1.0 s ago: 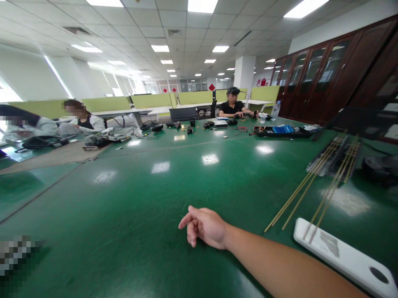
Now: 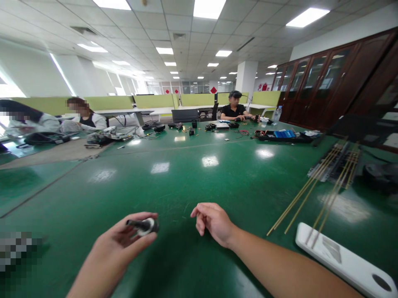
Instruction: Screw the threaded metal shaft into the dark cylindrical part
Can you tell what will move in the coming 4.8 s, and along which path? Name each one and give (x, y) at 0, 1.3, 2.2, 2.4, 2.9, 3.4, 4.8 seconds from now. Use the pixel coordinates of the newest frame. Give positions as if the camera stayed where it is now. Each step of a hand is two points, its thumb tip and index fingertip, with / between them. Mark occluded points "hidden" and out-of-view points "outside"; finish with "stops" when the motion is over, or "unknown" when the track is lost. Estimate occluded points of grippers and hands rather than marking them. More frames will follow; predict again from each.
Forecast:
right hand: (199, 204)/(193, 216) (189, 233)/(188, 225) (188, 234)/(188, 233) (187, 234)/(188, 233) (188, 234)/(188, 234) (188, 231)/(187, 233) (185, 229)/(184, 230)

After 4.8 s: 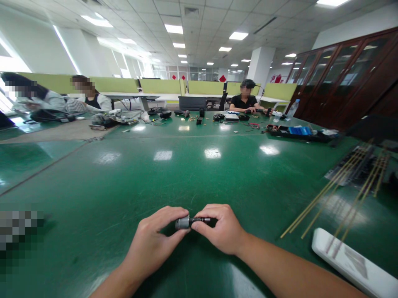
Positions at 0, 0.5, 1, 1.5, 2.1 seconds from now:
right hand: (194, 224)/(193, 225) (196, 224)/(195, 224) (196, 224)/(196, 225) (199, 220)/(199, 222) (201, 218)/(201, 222)

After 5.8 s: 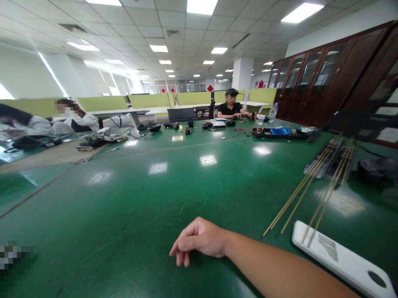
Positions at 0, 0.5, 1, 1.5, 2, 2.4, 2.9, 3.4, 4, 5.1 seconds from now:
right hand: (178, 249)/(173, 255) (179, 249)/(172, 254) (178, 241)/(185, 231) (179, 244)/(177, 226) (178, 244)/(174, 238) (176, 243)/(174, 242) (176, 245)/(175, 244) (176, 244)/(175, 243) (177, 240)/(177, 240) (178, 236)/(178, 238)

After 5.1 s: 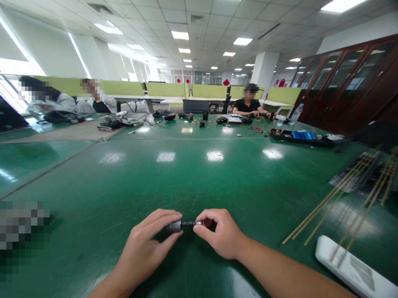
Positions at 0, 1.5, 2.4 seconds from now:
dark cylindrical part with threaded metal shaft: (179, 225) (176, 221) (160, 206)
left hand: (178, 231)/(181, 217) (176, 227)/(178, 214) (166, 210)/(159, 196)
right hand: (196, 228)/(195, 230) (198, 225)/(197, 227) (224, 196)/(221, 208)

